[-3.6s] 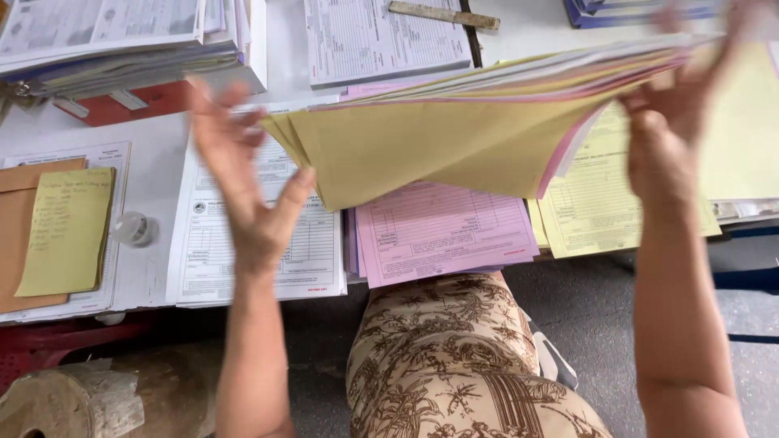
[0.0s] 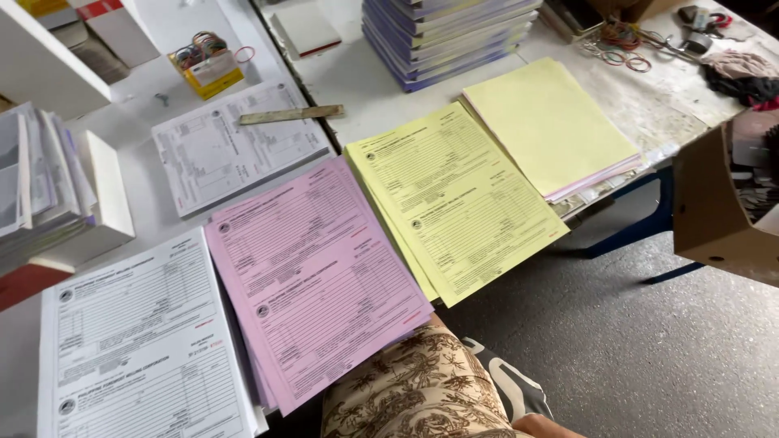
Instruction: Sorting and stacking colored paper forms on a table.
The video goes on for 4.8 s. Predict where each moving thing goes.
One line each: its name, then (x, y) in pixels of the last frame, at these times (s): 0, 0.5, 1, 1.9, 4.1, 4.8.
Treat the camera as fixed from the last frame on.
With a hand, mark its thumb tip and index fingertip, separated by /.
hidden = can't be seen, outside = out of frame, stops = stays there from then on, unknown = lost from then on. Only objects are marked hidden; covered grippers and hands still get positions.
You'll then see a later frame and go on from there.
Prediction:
loose bunch of white, pink and yellow forms: hidden hidden hidden hidden (427, 215) (464, 177)
left hand: (32, 388)/(46, 375) (131, 397)/(130, 387) (151, 370)/(161, 358) outside outside outside

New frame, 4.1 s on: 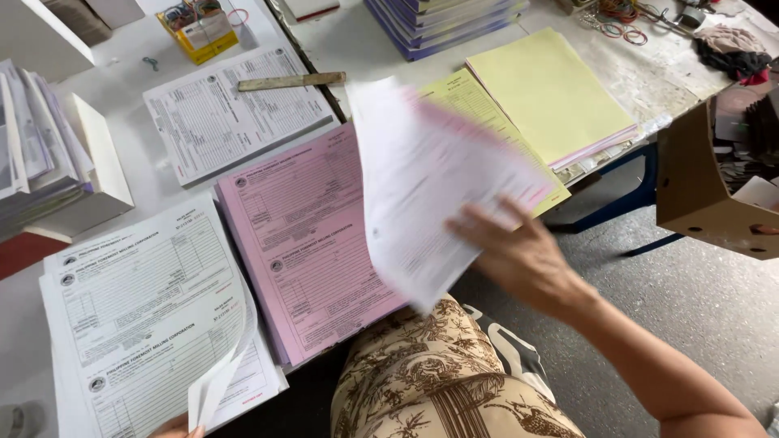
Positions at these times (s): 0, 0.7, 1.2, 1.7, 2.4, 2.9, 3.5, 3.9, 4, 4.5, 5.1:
loose bunch of white, pink and yellow forms: (438, 189) (479, 150) (179, 293) (191, 278) (361, 214) (357, 228) (339, 241) (490, 118) (473, 139) (497, 157) (407, 132)
white printed form: hidden hidden hidden hidden (77, 351) (83, 339) (157, 270) (278, 248) (298, 247) (310, 254) (319, 251)
left hand: outside/(191, 436) (214, 424)/(207, 407) (199, 419)/(185, 413) (203, 427)/(171, 405) (110, 437)/outside (145, 403)/(124, 377) (225, 355)/(220, 338) (335, 359)/(330, 334) (336, 352)/(333, 333) (340, 362)/(330, 350) (329, 345)/(318, 328)
right hand: (481, 256)/(460, 227) (490, 202)/(497, 177) (217, 397)/(207, 374) (207, 367)/(215, 354) (400, 327)/(410, 307) (405, 321)/(398, 298) (388, 272)/(400, 272) (502, 201)/(506, 194) (524, 212)/(523, 218) (539, 242)/(541, 229) (422, 239)/(400, 225)

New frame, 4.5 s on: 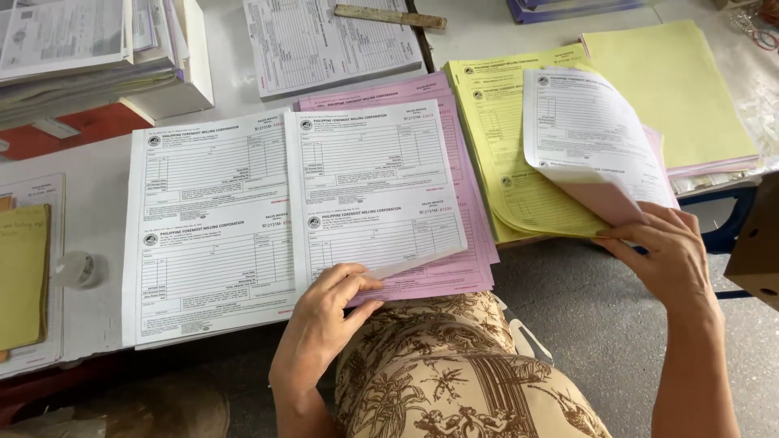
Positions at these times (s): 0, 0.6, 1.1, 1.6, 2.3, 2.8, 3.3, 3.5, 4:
loose bunch of white, pink and yellow forms: (584, 146) (522, 87) (416, 133) (610, 136) (577, 137) (635, 101) (347, 180) (427, 98) (583, 171)
white printed form: (213, 225) (213, 225) (213, 225) (213, 225) (206, 222) (344, 183) hidden hidden hidden
left hand: (380, 305)/(372, 291) (373, 286)/(366, 268) (243, 340)/(222, 301) (226, 325)/(225, 301) (184, 296)/(171, 284) (381, 298)/(385, 273) (285, 308)/(267, 277) (210, 329)/(203, 302) (223, 332)/(219, 330)
right hand: (603, 244)/(609, 232) (500, 204)/(483, 184) (472, 166)/(488, 109) (603, 252)/(617, 238) (633, 257)/(640, 212) (640, 175)/(631, 170) (400, 241)/(382, 224) (487, 143)/(501, 83) (583, 258)/(588, 243)

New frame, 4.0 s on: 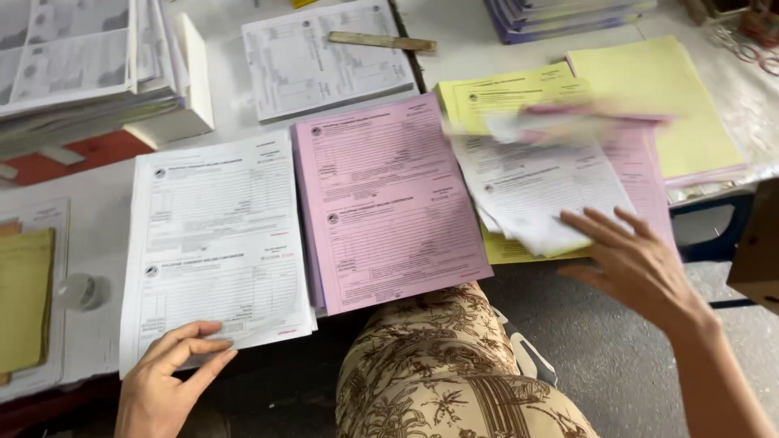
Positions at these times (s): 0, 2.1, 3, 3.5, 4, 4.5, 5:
loose bunch of white, pink and yellow forms: (566, 176) hidden (527, 132) (525, 119) (535, 116) (542, 122) (541, 128)
white printed form: (217, 249) (439, 163) hidden hidden hidden hidden hidden
pink printed form: (389, 201) (531, 112) hidden hidden hidden hidden hidden
white printed form: hidden (197, 241) (197, 241) (197, 241) (202, 215) (342, 213) (317, 210)
pink printed form: hidden (357, 205) (357, 205) (357, 205) (357, 205) (357, 205) (408, 220)
left hand: (218, 354)/(213, 353) (487, 251)/(507, 227) (404, 267)/(404, 237) (220, 351)/(210, 322) (227, 304)/(233, 279) (390, 301)/(393, 289) (359, 288)/(349, 295)

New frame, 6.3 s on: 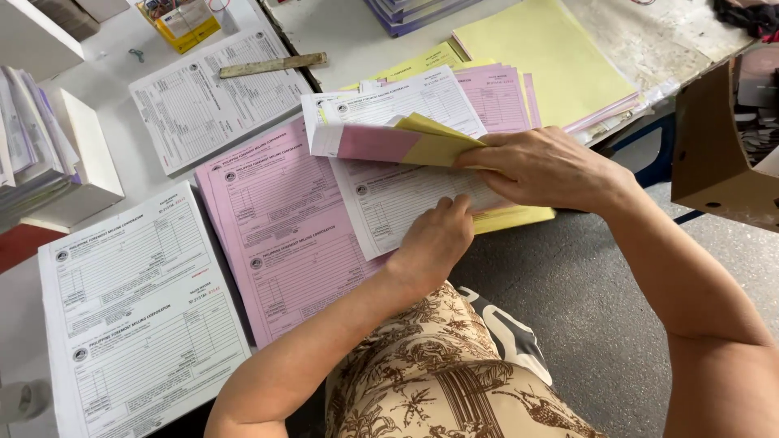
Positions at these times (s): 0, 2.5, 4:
loose bunch of white, pink and yellow forms: (420, 122) (460, 109) (417, 132)
white printed form: (140, 316) (135, 293) (407, 225)
left hand: (439, 235)/(451, 216) (181, 360)/(171, 338) (438, 244)/(438, 241)
right hand: (481, 178)/(463, 163) (518, 151)/(520, 140) (474, 176)/(454, 177)

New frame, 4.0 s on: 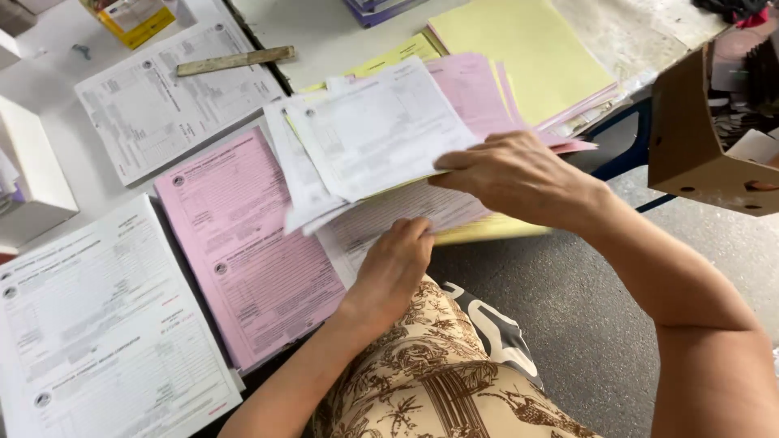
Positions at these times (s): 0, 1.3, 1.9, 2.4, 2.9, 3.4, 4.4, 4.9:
loose bunch of white, pink and yellow forms: (396, 128) (432, 104) (446, 119) (431, 113) (481, 64) (347, 125) hidden hidden
white printed form: (110, 328) (59, 338) (245, 256) (215, 239) (295, 181) (355, 215) hidden hidden
pink printed form: (243, 249) (243, 249) (243, 249) (288, 267) (333, 128) (432, 197) hidden hidden
left hand: (424, 244)/(423, 241) (159, 399)/(140, 379) (312, 351)/(311, 337) (248, 340)/(248, 339) (376, 249)/(392, 220) (409, 214)/(407, 218) outside outside
right hand: (459, 173)/(437, 175) (475, 145)/(478, 119) (471, 156)/(472, 138) (464, 155)/(464, 136) (505, 38)/(482, 29) (414, 145)/(401, 148) unknown

